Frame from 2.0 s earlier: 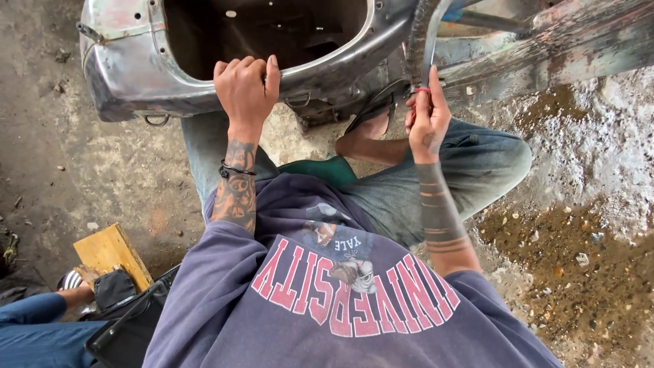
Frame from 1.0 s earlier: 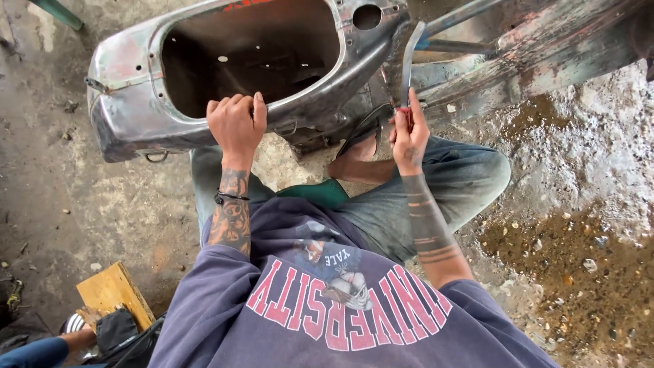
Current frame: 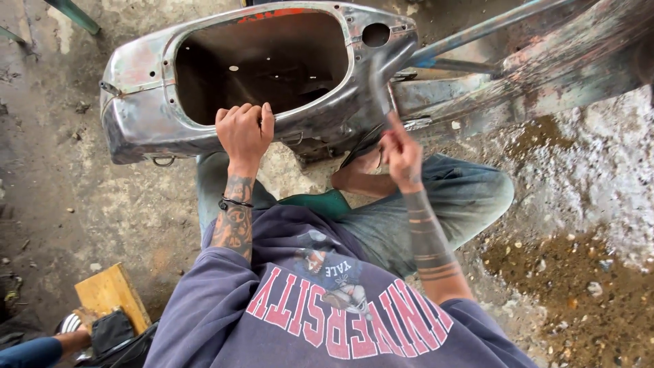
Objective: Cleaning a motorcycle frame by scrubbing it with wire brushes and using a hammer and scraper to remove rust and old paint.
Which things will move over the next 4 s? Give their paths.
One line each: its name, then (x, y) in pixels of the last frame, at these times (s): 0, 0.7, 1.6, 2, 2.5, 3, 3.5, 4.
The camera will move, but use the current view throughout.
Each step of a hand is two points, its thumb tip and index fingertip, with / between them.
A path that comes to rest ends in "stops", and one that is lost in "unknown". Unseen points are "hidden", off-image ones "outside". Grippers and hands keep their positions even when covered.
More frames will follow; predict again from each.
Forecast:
left hand: (267, 107)/(260, 128) (266, 106)/(260, 127) (267, 108)/(260, 127) (268, 106)/(261, 127) (275, 104)/(267, 124) (295, 97)/(282, 123) stops
right hand: (385, 138)/(390, 116) (395, 135)/(399, 114) (388, 138)/(389, 119) (400, 131)/(404, 109) (393, 129)/(393, 109) (375, 134)/(376, 111) (384, 132)/(388, 110) (387, 130)/(388, 109)

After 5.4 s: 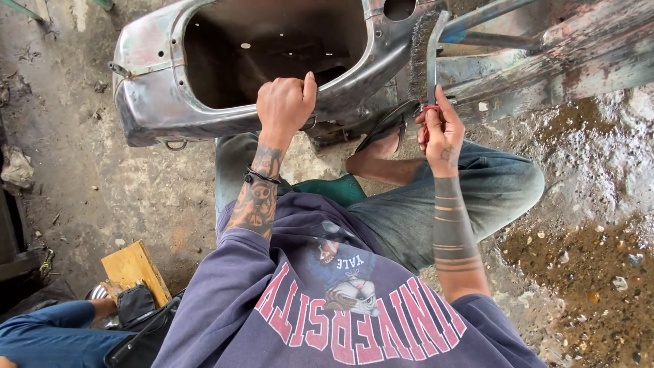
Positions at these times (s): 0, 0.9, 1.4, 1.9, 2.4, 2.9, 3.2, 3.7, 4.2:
right hand: (428, 113)/(431, 89) (409, 125)/(411, 103) (415, 121)/(416, 100) (404, 125)/(406, 104) (408, 123)/(411, 100) (408, 124)/(412, 103) (410, 124)/(415, 101) stops

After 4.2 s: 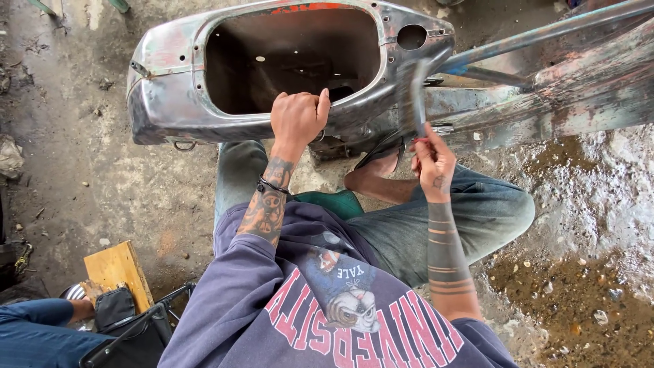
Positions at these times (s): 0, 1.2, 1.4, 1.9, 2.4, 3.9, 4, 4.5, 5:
right hand: (418, 142)/(424, 124) (416, 142)/(422, 121) (435, 132)/(444, 111) (448, 127)/(457, 105) (429, 132)/(437, 112) (406, 146)/(414, 124) stops

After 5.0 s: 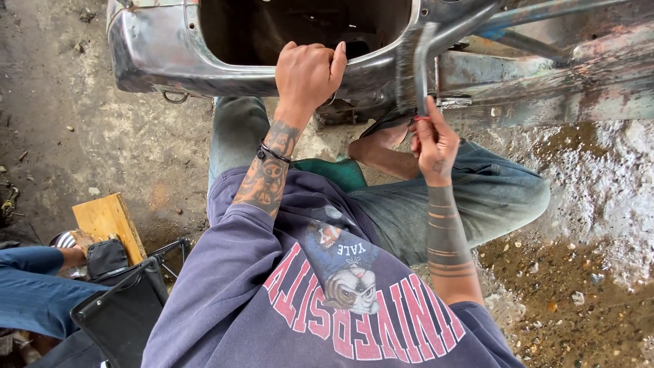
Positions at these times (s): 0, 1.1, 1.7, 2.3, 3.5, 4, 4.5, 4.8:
right hand: (425, 120)/(433, 98) (424, 120)/(435, 97) (415, 123)/(422, 99) (419, 121)/(429, 97) (433, 115)/(445, 91) (426, 117)/(436, 94) (420, 119)/(428, 97) (445, 115)/(458, 92)

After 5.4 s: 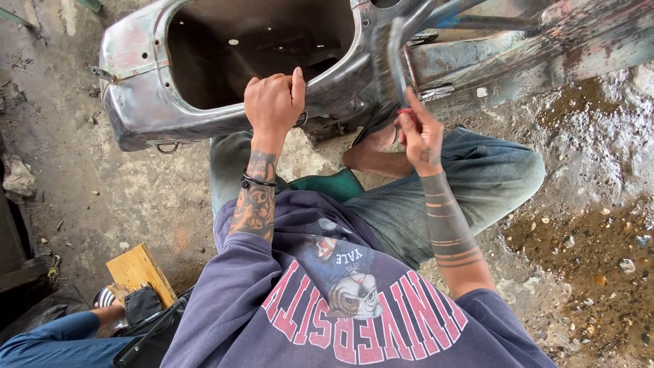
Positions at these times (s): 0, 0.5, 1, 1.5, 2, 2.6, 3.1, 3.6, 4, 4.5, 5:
right hand: (405, 113)/(408, 89) (412, 109)/(418, 84) (416, 107)/(423, 82) (412, 107)/(419, 82) (416, 106)/(421, 82) (415, 107)/(422, 82) (414, 107)/(421, 83) (412, 108)/(417, 84) (396, 116)/(399, 92) (393, 118)/(395, 94) (391, 119)/(393, 95)

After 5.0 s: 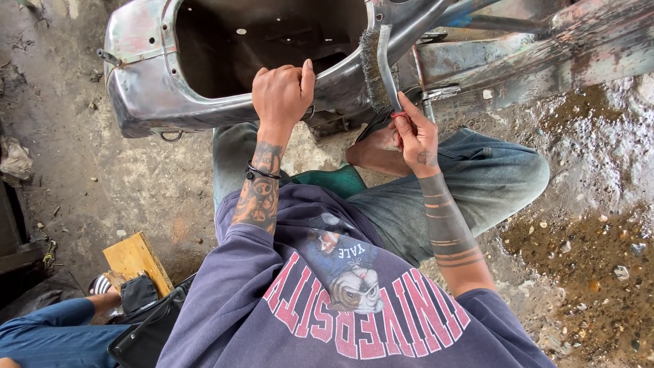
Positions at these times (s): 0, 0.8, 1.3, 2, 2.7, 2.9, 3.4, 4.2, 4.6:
right hand: (400, 117)/(403, 94) (425, 104)/(433, 81) (418, 107)/(424, 84) (432, 102)/(441, 78) (426, 105)/(435, 81) (406, 114)/(409, 90) (410, 113)/(415, 88) (422, 106)/(427, 83) (400, 117)/(402, 94)

